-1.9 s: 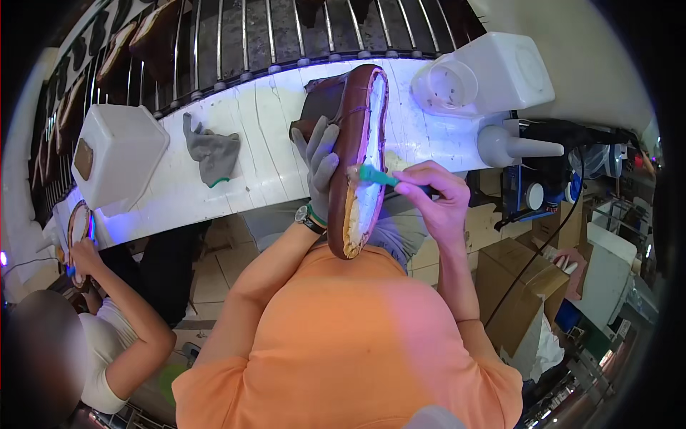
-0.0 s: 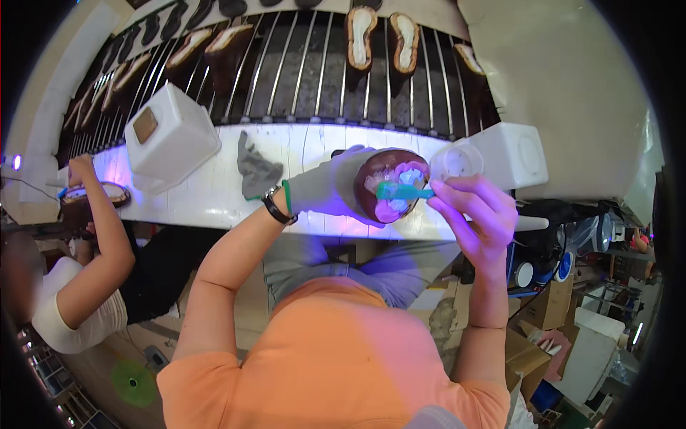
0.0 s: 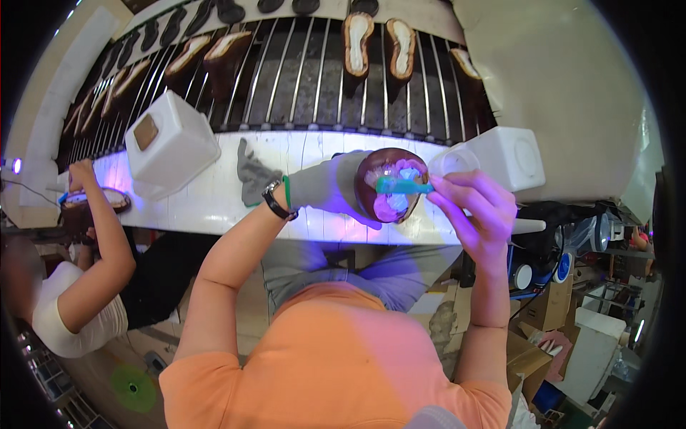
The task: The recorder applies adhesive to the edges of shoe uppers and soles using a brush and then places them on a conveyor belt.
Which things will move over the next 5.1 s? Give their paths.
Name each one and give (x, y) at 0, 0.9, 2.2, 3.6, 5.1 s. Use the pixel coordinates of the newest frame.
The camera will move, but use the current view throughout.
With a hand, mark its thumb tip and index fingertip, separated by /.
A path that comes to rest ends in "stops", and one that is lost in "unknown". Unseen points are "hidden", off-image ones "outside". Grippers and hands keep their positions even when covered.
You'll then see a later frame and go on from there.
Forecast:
brown leather ankle boot: (390, 187) (379, 132) (366, 242) stops
green toothbrush: (413, 188) (452, 150) (394, 216) (396, 222) (403, 259)
left hand: (380, 231)/(402, 174) (368, 154)/(380, 133) (348, 193)/(371, 202) (349, 195)/(370, 199) (358, 185)/(378, 192)
right hand: (432, 199)/(438, 183) (466, 170)/(466, 158) (403, 221)/(406, 218) (409, 220)/(412, 217) (415, 261)/(414, 250)

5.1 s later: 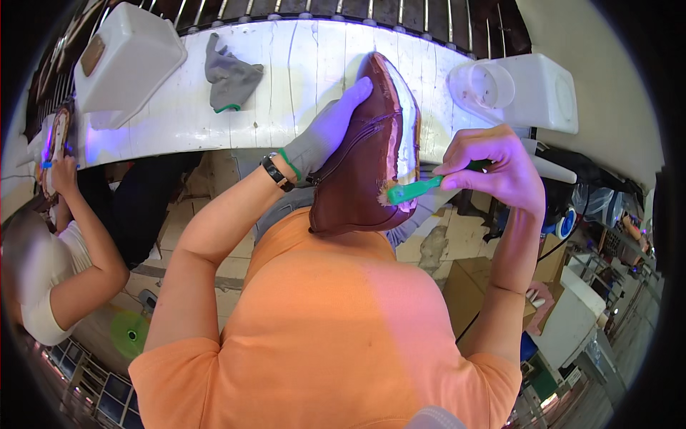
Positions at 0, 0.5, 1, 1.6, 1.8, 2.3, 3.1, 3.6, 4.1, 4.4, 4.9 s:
brown leather ankle boot: (367, 156) (382, 180) (375, 183) (351, 115) (338, 86) (319, 64) outside outside stops
brown leather ankle boot: hidden outside outside outside outside outside outside outside outside outside (294, 19)
green toothbrush: (427, 184) (439, 162) (447, 166) (449, 74) (461, 90) (469, 105) (477, 110) (462, 96) (462, 93) (472, 101) (490, 112)
left hand: (365, 83)/(388, 95) (463, 203)/(449, 186) (457, 219)/(440, 191) (374, 55)/(369, 68) (359, 110)/(322, 52) (314, 115)/(303, 58) outside outside outside outside (325, 26)/(296, 8)
right hand: (443, 189)/(443, 174) (452, 167)/(454, 144) (466, 178)/(467, 151) (467, 94)/(476, 91) (473, 110)/(476, 110) (476, 121)/(469, 124) (482, 125)/(475, 128) (469, 109)/(466, 110) (467, 107)/(464, 104) (479, 117)/(475, 112) (490, 128)/(495, 127)

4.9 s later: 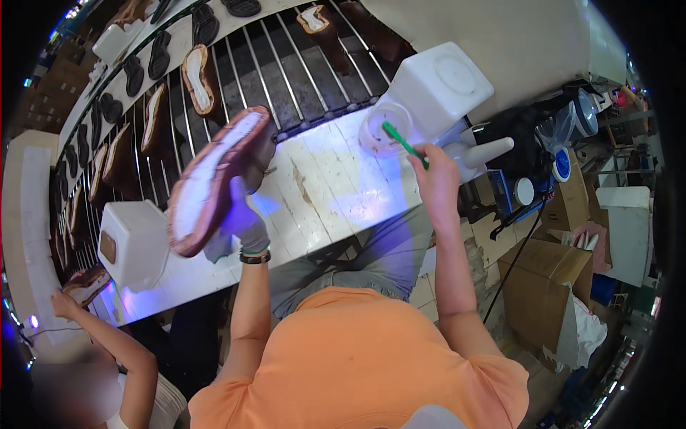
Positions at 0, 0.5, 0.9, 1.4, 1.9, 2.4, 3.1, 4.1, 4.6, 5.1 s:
brown leather ankle boot: (220, 180) (283, 206) (310, 199) (306, 200) (310, 199) (308, 198) (302, 196) (303, 207) (323, 221) (286, 150)
green toothbrush: (404, 144) (405, 144) (336, 205) (332, 161) (336, 165) (331, 152) (323, 206) (314, 213) (317, 259) (343, 139)
left hand: (239, 176)/(216, 171) (273, 217)/(281, 198) (287, 215)/(300, 199) (318, 207)/(272, 205) (318, 206)/(281, 209) (320, 204)/(279, 202) (312, 205)/(273, 191) (313, 226)/(292, 195) (332, 265)/(304, 200) (284, 173)/(283, 147)
right hand: (412, 158)/(417, 152) (410, 147)/(403, 147) (347, 209)/(341, 196) (343, 172)/(341, 163) (346, 169)/(344, 162) (344, 162)/(342, 156) (337, 226)/(329, 217) (335, 226)/(330, 214) (339, 260)/(328, 248) (374, 147)/(371, 139)

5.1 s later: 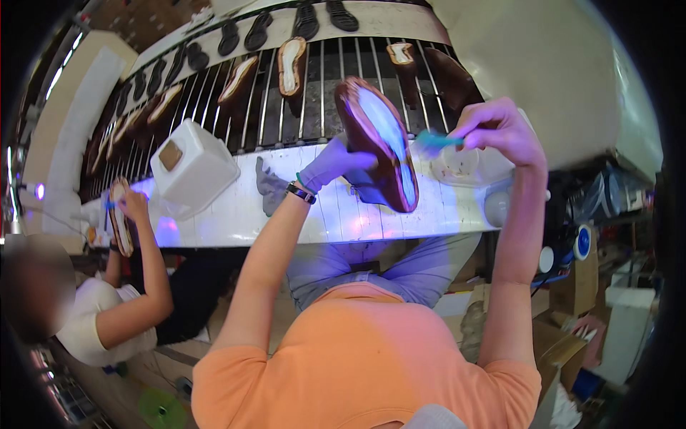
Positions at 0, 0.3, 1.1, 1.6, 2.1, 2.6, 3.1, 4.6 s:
brown leather ankle boot: (376, 146) (360, 108) (346, 120) (371, 178) (375, 175) (377, 180) stops
green toothbrush: (445, 140) (483, 189) (466, 184) (468, 175) (406, 176) (404, 151) (404, 104) (413, 150)
left hand: (375, 159)/(377, 141) (338, 96)/(367, 99) (301, 92)/(335, 80) (344, 143)/(365, 148) (355, 150)/(372, 154) (358, 143)/(377, 159) (367, 147)/(380, 157) (366, 147)/(378, 157)
right hand: (465, 152)/(462, 148) (485, 202)/(467, 195) (469, 198)/(470, 191) (470, 184)/(469, 180) (418, 181)/(417, 171) (411, 158)/(413, 151) (414, 113)/(418, 111) (420, 152)/(419, 145)

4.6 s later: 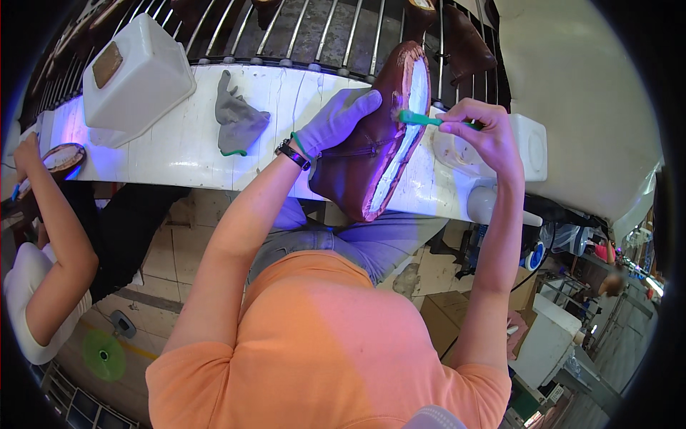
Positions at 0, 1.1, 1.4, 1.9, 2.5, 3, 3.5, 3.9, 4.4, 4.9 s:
brown leather ankle boot: (375, 139) (335, 149) (336, 139) (331, 123) (334, 104) (334, 100) (328, 142) (345, 149) (348, 155) (351, 156)
green toothbrush: (431, 121) (397, 166) (400, 144) (395, 127) (394, 122) (392, 119) (379, 137) (407, 167) (416, 168) (463, 156)
left hand: (374, 96)/(379, 110) (347, 102)/(346, 109) (356, 96)/(357, 103) (356, 87)/(355, 89) (356, 73)/(354, 67) (359, 67)/(358, 62) (356, 116)/(345, 95) (361, 119)/(346, 106) (349, 111)/(341, 113) (372, 138)/(345, 111)
right hand: (439, 127)/(440, 119) (396, 184)/(387, 176) (401, 161)/(392, 148) (394, 145)/(386, 136) (391, 134)/(388, 129) (390, 131)/(387, 127) (380, 151)/(375, 145) (407, 176)/(399, 166) (414, 182)/(412, 168) (466, 170)/(471, 175)

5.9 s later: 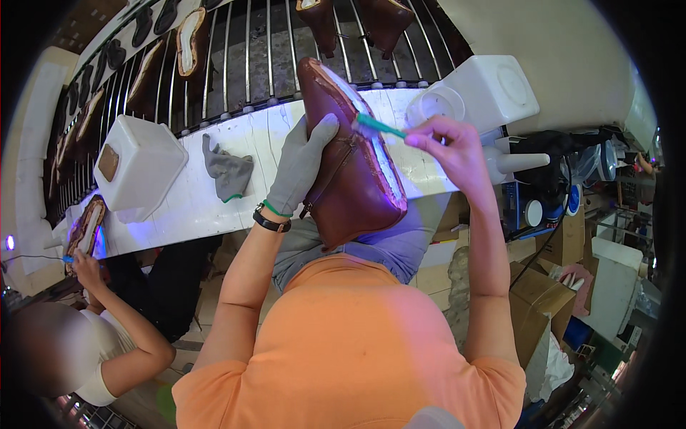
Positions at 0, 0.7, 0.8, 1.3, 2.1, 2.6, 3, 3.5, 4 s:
brown leather ankle boot: (352, 161) (357, 168) (358, 167) (351, 182) (349, 212) (348, 219) (313, 133) (319, 176) (316, 176)
green toothbrush: (390, 130) (398, 131) (401, 142) (416, 170) (382, 149) (352, 147) (466, 22) (372, 111) (363, 152)
left hand: (328, 116)/(333, 117) (334, 114)/(346, 121) (333, 113)/(347, 120) (342, 120)/(363, 133) (383, 195)/(408, 196) (385, 224)/(405, 200) (287, 144)/(296, 111) (323, 183)/(305, 165) (323, 183)/(303, 165)
right hand: (410, 147)/(412, 142) (421, 148)/(427, 145) (423, 149)/(429, 145) (435, 176)/(432, 162) (400, 151)/(390, 133) (383, 145)/(376, 131) (475, 50)/(469, 48) (383, 127)/(384, 125) (381, 157)/(381, 156)

